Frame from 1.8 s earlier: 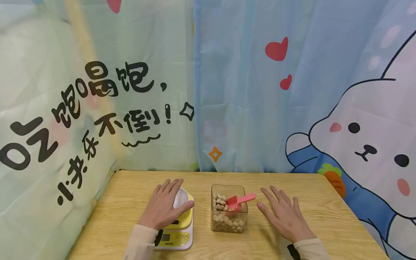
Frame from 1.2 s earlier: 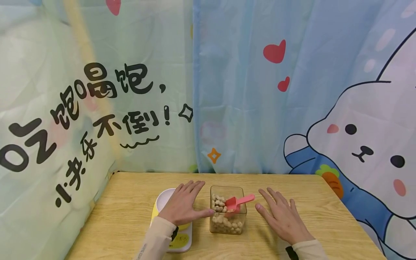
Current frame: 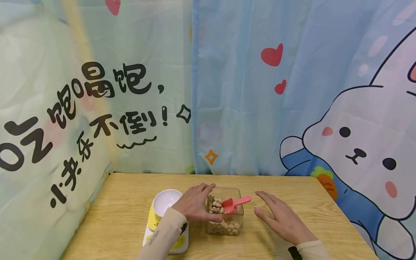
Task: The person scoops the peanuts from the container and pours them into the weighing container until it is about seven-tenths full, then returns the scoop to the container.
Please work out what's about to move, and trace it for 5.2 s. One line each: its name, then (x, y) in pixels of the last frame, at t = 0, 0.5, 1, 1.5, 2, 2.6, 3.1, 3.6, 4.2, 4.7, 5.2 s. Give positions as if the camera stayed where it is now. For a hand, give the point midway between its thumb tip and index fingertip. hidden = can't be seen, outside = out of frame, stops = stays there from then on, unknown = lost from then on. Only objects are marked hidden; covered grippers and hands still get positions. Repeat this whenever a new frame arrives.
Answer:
left hand: (232, 195) (232, 196) (232, 197) (232, 197) (232, 197) (231, 197) (231, 196) (230, 193) (210, 185) (188, 190) (186, 195)
right hand: (265, 195) (255, 194) (249, 196) (249, 198) (247, 198) (244, 195) (249, 194) (251, 194) (251, 194) (252, 194) (255, 195)

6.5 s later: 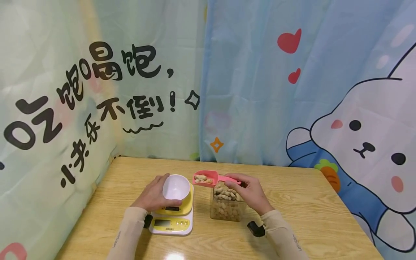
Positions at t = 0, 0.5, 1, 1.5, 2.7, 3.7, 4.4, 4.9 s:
pink plastic scoop: (215, 178) (197, 182) (195, 186) (195, 186) (209, 180) (243, 185) (242, 188) (242, 188)
small scoopful of peanuts: (203, 178) (186, 184) (185, 189) (174, 192) stops
left hand: (191, 183) (191, 183) (191, 183) (191, 183) (192, 183) (191, 183) (192, 183) (220, 178)
right hand: (238, 176) (219, 178) (215, 180) (214, 181) (231, 175) (259, 182) (255, 184) (255, 184)

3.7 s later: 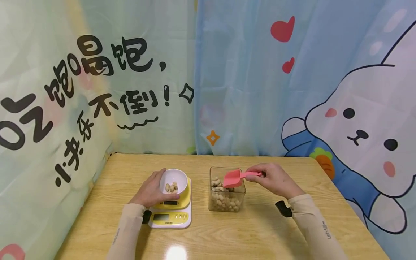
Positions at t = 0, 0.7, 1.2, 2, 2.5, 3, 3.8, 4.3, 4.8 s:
pink plastic scoop: (239, 177) (238, 180) (238, 180) (236, 182) (234, 181) (235, 182) (232, 183) stops
left hand: (189, 178) (189, 177) (217, 172) (231, 178) stops
right hand: (255, 174) (251, 176) (252, 176) (250, 179) (251, 176) (249, 178) (247, 179) (249, 177) (245, 181)

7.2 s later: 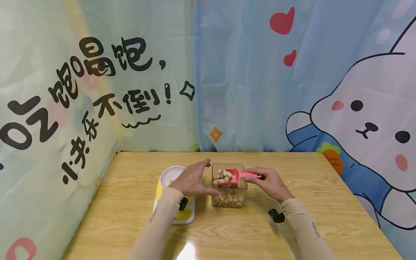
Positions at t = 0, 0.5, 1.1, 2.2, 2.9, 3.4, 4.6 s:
pink plastic scoop: (238, 176) (238, 175) (238, 175) (237, 171) (229, 164) (211, 163) (199, 171)
heaped scoopful of peanuts: (224, 176) (224, 176) (224, 175) (223, 170) (215, 164) (198, 163) (186, 175)
left hand: (228, 171) (204, 166) (191, 173) (192, 174) unknown
right hand: (256, 172) (255, 171) (255, 171) (255, 167) (248, 161) (232, 159) (217, 166)

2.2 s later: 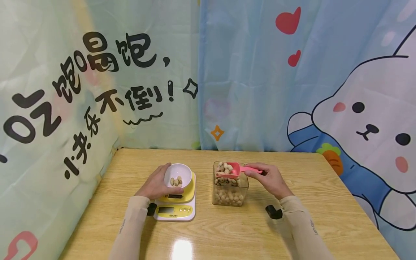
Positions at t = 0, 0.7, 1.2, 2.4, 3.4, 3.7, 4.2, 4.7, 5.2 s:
pink plastic scoop: (238, 170) (231, 162) (213, 161) (200, 169) (200, 171) (203, 168) (217, 163) (234, 163) (242, 168)
heaped scoopful of peanuts: (224, 169) (217, 163) (200, 161) (188, 173) (178, 179) stops
right hand: (256, 166) (250, 160) (234, 158) (219, 164) (218, 166) (222, 164) (237, 160) (254, 161) (261, 165)

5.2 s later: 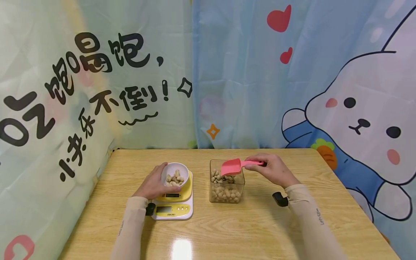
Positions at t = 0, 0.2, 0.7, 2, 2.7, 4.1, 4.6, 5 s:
pink plastic scoop: (238, 165) (238, 167) (237, 168) (236, 171) (236, 173) (229, 173) stops
left hand: (190, 171) (191, 171) (190, 171) (229, 169) stops
right hand: (256, 162) (255, 163) (252, 164) (251, 167) (248, 169) (244, 168) stops

